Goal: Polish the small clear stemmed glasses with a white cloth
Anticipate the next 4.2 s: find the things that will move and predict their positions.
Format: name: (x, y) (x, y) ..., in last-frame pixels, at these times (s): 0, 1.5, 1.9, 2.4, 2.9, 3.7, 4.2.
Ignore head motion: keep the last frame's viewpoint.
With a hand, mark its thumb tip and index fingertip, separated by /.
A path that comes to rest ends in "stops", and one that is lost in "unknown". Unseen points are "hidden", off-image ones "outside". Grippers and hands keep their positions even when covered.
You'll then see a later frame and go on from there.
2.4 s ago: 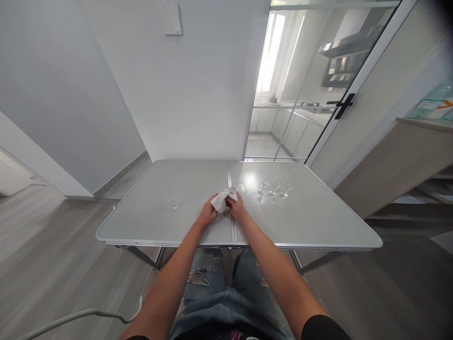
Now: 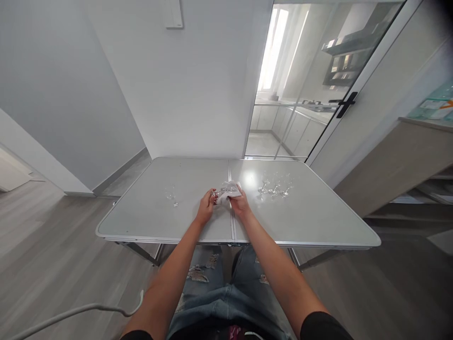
white cloth: (229, 193) (225, 199) (228, 196) (224, 197) (221, 201) (233, 194) (240, 190)

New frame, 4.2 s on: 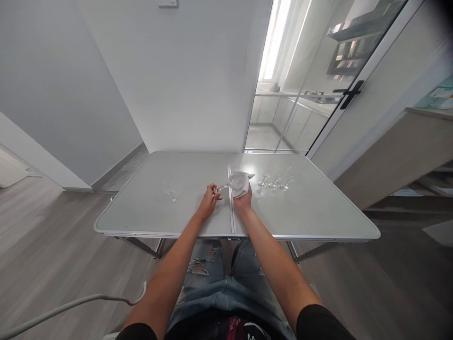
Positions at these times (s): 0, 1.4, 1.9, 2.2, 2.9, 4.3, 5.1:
white cloth: (240, 184) (222, 195) (221, 192) (226, 188) (216, 201) (216, 196) (230, 201)
small clear stemmed glass: (234, 184) (221, 184) (220, 177) (212, 182) (196, 186) stops
right hand: (246, 177)/(237, 175) (225, 188)/(222, 185) (224, 186)/(219, 184) (231, 181)/(229, 183) (219, 191)/(218, 188) (218, 191)/(217, 188) (229, 187)/(227, 183)

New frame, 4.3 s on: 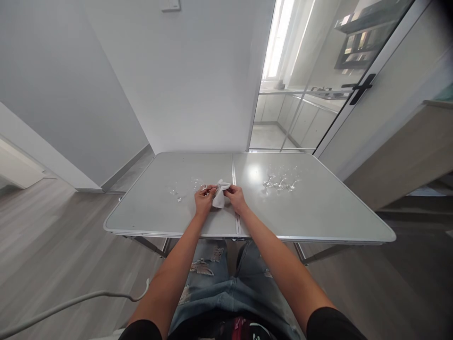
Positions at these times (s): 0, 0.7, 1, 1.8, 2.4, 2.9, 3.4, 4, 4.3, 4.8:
white cloth: (220, 196) (235, 201) (232, 204) (276, 208) stops
small clear stemmed glass: (200, 187) (204, 186) (227, 185) (286, 185) (285, 181) (283, 183) (275, 186) stops
left hand: (216, 188)/(216, 187) (216, 187)/(217, 189) (223, 192)/(225, 192) (222, 190)/(223, 192) (221, 190)/(224, 195) (221, 191)/(224, 195) (220, 190)/(222, 195) (179, 198)/(171, 199) (185, 193)/(172, 193) (180, 193)/(180, 193)
right hand: (223, 191)/(221, 188) (233, 187)/(231, 183) (224, 189)/(222, 186) (275, 188)/(275, 189) (278, 186)/(277, 187) (276, 186)/(276, 186) stops

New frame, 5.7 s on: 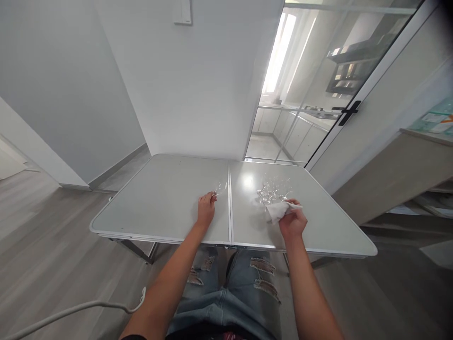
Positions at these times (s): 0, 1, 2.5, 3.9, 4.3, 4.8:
white cloth: (278, 210) hidden (236, 200) (237, 203) (240, 208) (240, 207)
small clear stemmed glass: (220, 190) (230, 194) (233, 200) (234, 203) (238, 208) (238, 207)
left hand: (213, 197)/(217, 196) (221, 200)/(223, 198) (224, 204)/(227, 201) (223, 206)/(228, 203) (226, 209)/(230, 207) (226, 209)/(230, 207)

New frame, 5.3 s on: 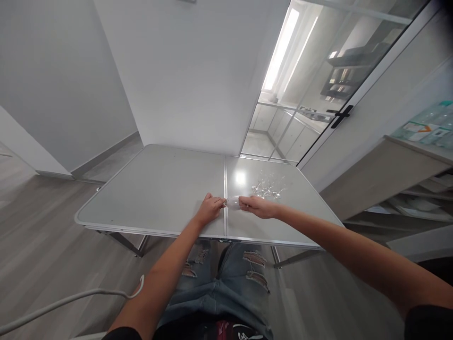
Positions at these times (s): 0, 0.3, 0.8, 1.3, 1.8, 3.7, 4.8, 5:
white cloth: (235, 203) (238, 200) (236, 197) (236, 202) (236, 199) hidden (225, 179) (215, 183)
small clear stemmed glass: (233, 203) (232, 200) (232, 198) (232, 201) (232, 200) (223, 187) (220, 186) (214, 187)
left hand: (222, 203)/(226, 203) (221, 202)/(225, 201) (220, 201)/(224, 200) (222, 203)/(227, 202) (221, 201)/(225, 200) (217, 196)/(217, 203) (214, 193)/(214, 199) (214, 199)/(213, 203)
right hand: (242, 207)/(246, 208) (239, 193)/(246, 195) (240, 210)/(235, 196) (245, 204)/(231, 195) (239, 191)/(240, 194) unknown

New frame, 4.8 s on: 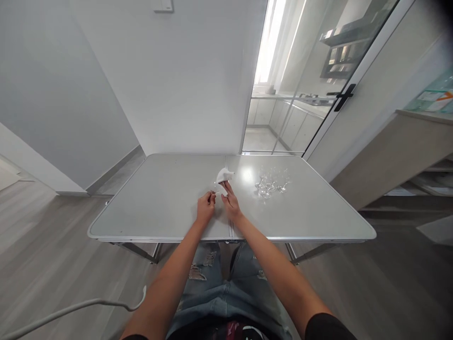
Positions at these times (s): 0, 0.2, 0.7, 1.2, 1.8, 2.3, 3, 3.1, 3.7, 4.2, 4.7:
white cloth: (223, 179) (213, 185) (224, 194) (229, 190) (226, 182) (228, 188) (218, 182) (214, 186) (224, 194) (227, 189) (221, 192)
small clear stemmed glass: (219, 187) (214, 189) (224, 192) (230, 196) (220, 186) (229, 195) (216, 188) (214, 190) (224, 197) (228, 196) (219, 191)
left hand: (214, 195)/(216, 201) (216, 201)/(215, 205) (222, 206)/(223, 209) (223, 204)/(224, 207) (212, 195)/(214, 198) (223, 203)/(223, 207) (210, 197)/(213, 201) (213, 201)/(215, 204) (221, 206)/(222, 209) (223, 204)/(224, 206) (215, 196)/(216, 199)
right hand: (222, 194)/(218, 186) (215, 204)/(209, 193) (229, 194)/(231, 201) (238, 183)/(234, 186) (232, 186)/(227, 187) (238, 183)/(231, 184) (218, 199)/(212, 191) (217, 202)/(211, 195) (230, 193)/(233, 199) (237, 184)/(234, 185) (229, 188)/(225, 189)

